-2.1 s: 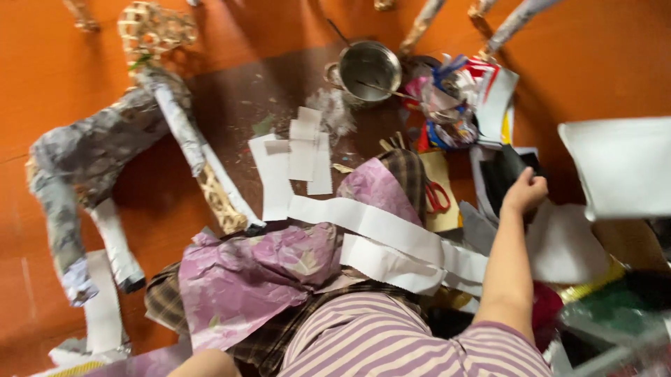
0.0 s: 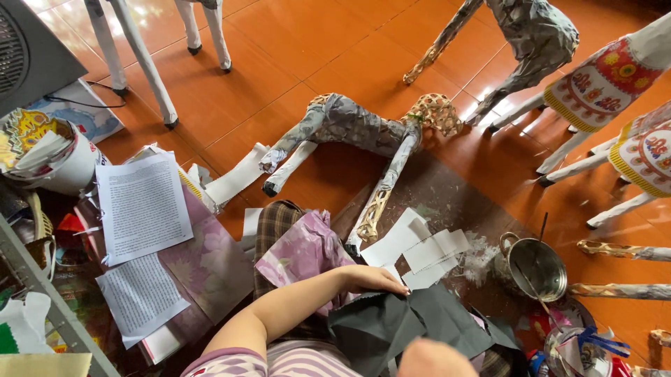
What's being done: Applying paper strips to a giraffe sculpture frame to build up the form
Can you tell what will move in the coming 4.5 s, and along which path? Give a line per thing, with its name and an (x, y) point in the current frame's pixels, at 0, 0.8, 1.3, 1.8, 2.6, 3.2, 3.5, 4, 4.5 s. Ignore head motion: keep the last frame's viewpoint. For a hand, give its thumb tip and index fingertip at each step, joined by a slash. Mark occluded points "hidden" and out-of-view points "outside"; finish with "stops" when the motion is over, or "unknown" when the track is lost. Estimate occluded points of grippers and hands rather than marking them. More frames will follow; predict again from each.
large black paper sheet: (409, 325) (426, 277) (436, 237) (428, 228) (398, 228) (401, 216) (386, 206) (293, 183) (189, 287)
small black paper piece: hidden hidden hidden hidden hidden hidden (391, 261) (422, 262) (428, 256)
left hand: (403, 290)/(404, 296) (404, 268)/(416, 264) (384, 240)/(390, 223) (385, 234)/(390, 217) (367, 212)/(371, 194) (357, 209)/(362, 199) (346, 201)/(348, 201) (248, 189)/(250, 177) (155, 293)/(151, 295)
right hand: (414, 369)/(400, 352) (451, 303)/(468, 280) (453, 256)/(474, 238) (435, 251)/(458, 229) (404, 311)/(407, 275) (416, 277)/(417, 275) (421, 278)/(424, 268) (449, 287)/(449, 279) (437, 288)/(432, 289)

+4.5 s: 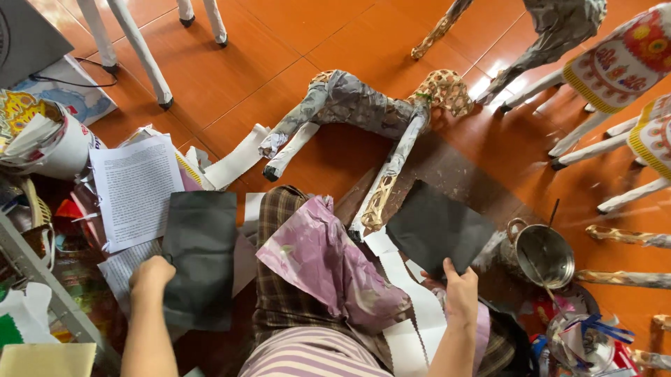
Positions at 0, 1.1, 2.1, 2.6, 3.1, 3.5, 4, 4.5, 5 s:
large black paper sheet: (199, 260) (255, 238) stops
small black paper piece: (438, 228) (383, 230) (385, 220) (394, 225) (398, 227) (401, 235) (394, 232) (391, 240) (376, 229)
long white paper strip: (419, 298) (419, 298) (419, 298) (419, 298) (419, 298) (419, 298) (419, 298) (419, 298) (509, 346)
left hand: (167, 266)/(163, 267) (363, 228)/(367, 232) (377, 236)/(361, 223) (385, 219)/(372, 208) (398, 220)/(376, 184) (406, 227)/(395, 208) (404, 230)/(393, 206) (400, 231)/(389, 214) (388, 216)/(377, 215)
right hand: (447, 261)/(442, 261) (386, 265)/(388, 261) (408, 223)/(408, 230) (398, 224)/(399, 228) (419, 231)/(415, 225) (390, 240)/(392, 246) (394, 237)/(399, 228) (393, 234)/(391, 233) (409, 275)/(419, 267)

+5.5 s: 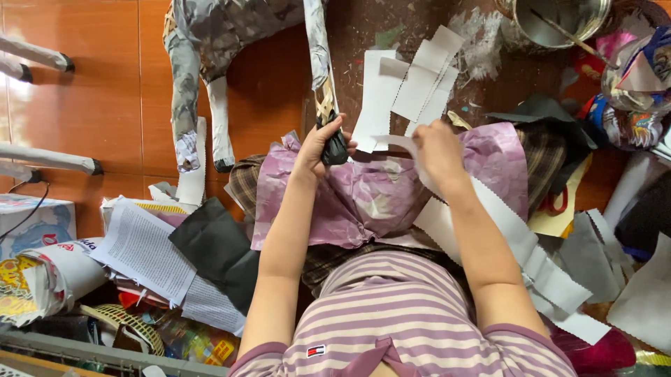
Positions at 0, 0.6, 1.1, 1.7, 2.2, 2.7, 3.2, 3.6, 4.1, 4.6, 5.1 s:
small black paper piece: (334, 143) (337, 151) (346, 150) (338, 126) (351, 133) (351, 133) (351, 133) (358, 132) (366, 132) (373, 132) (365, 139)
long white paper strip: (488, 204) (540, 61) (566, 79) (484, 119) (436, 91) (443, 79) (451, 82) (443, 89) (442, 124) (441, 145) (441, 159)
paper-covered wicker giraffe frame: (241, 21) outside outside outside outside outside outside outside outside outside outside
left hand: (339, 119)/(341, 116) (339, 123)/(345, 124) (354, 117)/(353, 124) (292, 81)/(312, 82) (326, 110)/(327, 118) (327, 121)/(328, 128) (347, 125)/(332, 103) (368, 115)/(346, 105) (348, 104)/(354, 101) (348, 124)/(333, 103) (328, 129)/(337, 132)
right hand: (417, 140)/(418, 139) outside (531, 12)/(525, 6) (342, 110)/(325, 102) (364, 137)/(370, 158) (367, 123)/(379, 141) (360, 118)/(372, 129) (364, 126)/(370, 132) (342, 98)/(364, 72) (365, 91)/(366, 93) (348, 96)/(340, 88)

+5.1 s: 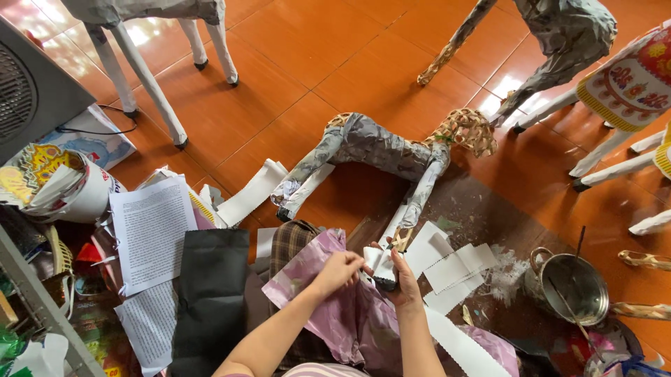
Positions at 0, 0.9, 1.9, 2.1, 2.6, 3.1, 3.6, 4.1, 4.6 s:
long white paper strip: (451, 337) (450, 337) (435, 307) (387, 255) (374, 245) (388, 194) (416, 244) (423, 254) (389, 256)
paper-covered wicker giraffe frame: (386, 149) (380, 148) (382, 148) (384, 147) (382, 150) (383, 149) (376, 157) (387, 161) (390, 165)
left hand: (362, 255)/(364, 262) (370, 266)/(365, 257) (373, 254)/(375, 251) (365, 249)/(374, 262) (370, 251)/(371, 244) (426, 225)/(429, 213) (402, 262)/(388, 248) (399, 271)/(384, 249) (409, 281)/(389, 232)
right hand: (395, 247)/(388, 238) (390, 248)/(395, 249) (383, 259)/(409, 244) (384, 257)/(411, 244) (382, 258)/(408, 243) (381, 248)/(401, 230) (403, 263)/(400, 266) (409, 264)/(399, 266) (384, 248)/(386, 244)

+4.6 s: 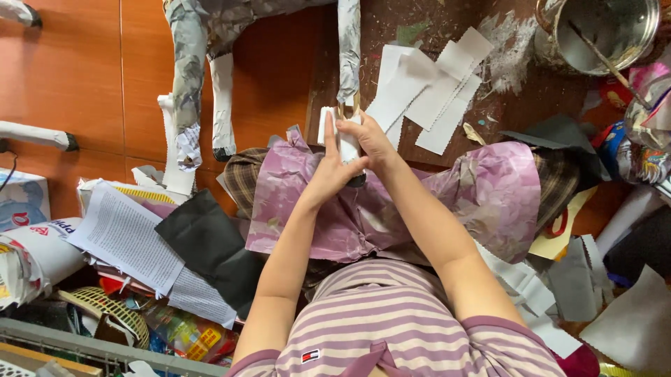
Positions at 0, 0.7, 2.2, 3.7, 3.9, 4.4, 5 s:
long white paper strip: (344, 131) (393, 78) (305, 99) (347, 103) (308, 27) (390, 51) (340, 63)
paper-covered wicker giraffe frame: (273, 8) outside (250, 7) outside outside outside outside
left hand: (372, 154)/(326, 106) (379, 114)/(348, 69) (329, 73)/(285, 33) (375, 107)/(333, 58) (347, 46)/outside (382, 67)/(350, 40) (381, 88)/(347, 46)
right hand: (336, 123)/(340, 113) (367, 113)/(368, 114) (347, 100)/(367, 78) (357, 57)/(356, 71) (360, 66)/(377, 43) (379, 62)/(381, 78) (348, 45)/(356, 54)

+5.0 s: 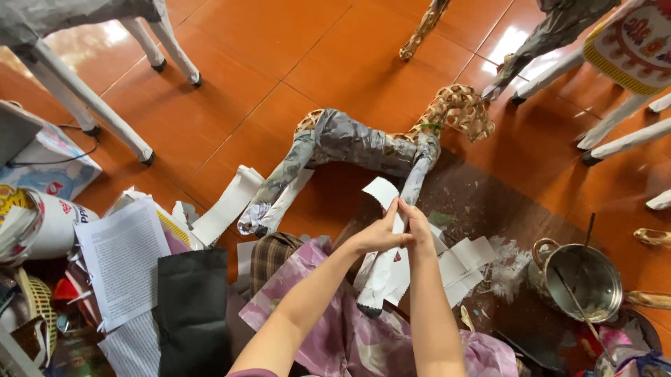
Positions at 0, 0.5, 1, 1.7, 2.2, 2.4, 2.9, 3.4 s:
long white paper strip: (388, 204) (384, 251) (377, 257) (376, 257) (375, 260) (382, 255) stops
wooden glue stick: (582, 312) (582, 312) (564, 294) (582, 308) (540, 292) (480, 254) (423, 241) (576, 288)
paper-covered wicker giraffe frame: (367, 145) (359, 141) (356, 145) (357, 146) (353, 144) (364, 144) stops
left hand: (416, 239)/(400, 197) (407, 197)/(409, 167) (409, 206)/(413, 202) (409, 208)/(412, 201) (409, 202)/(417, 189) (407, 194)/(413, 184) (396, 214)/(401, 187) (400, 219)/(412, 189)
right hand: (397, 194)/(399, 202) (446, 223)/(454, 215) (544, 317)/(567, 316) (589, 337)/(588, 324) (530, 322)/(540, 314) (481, 301)/(482, 287) (429, 271)/(425, 259) (554, 295)/(555, 289)

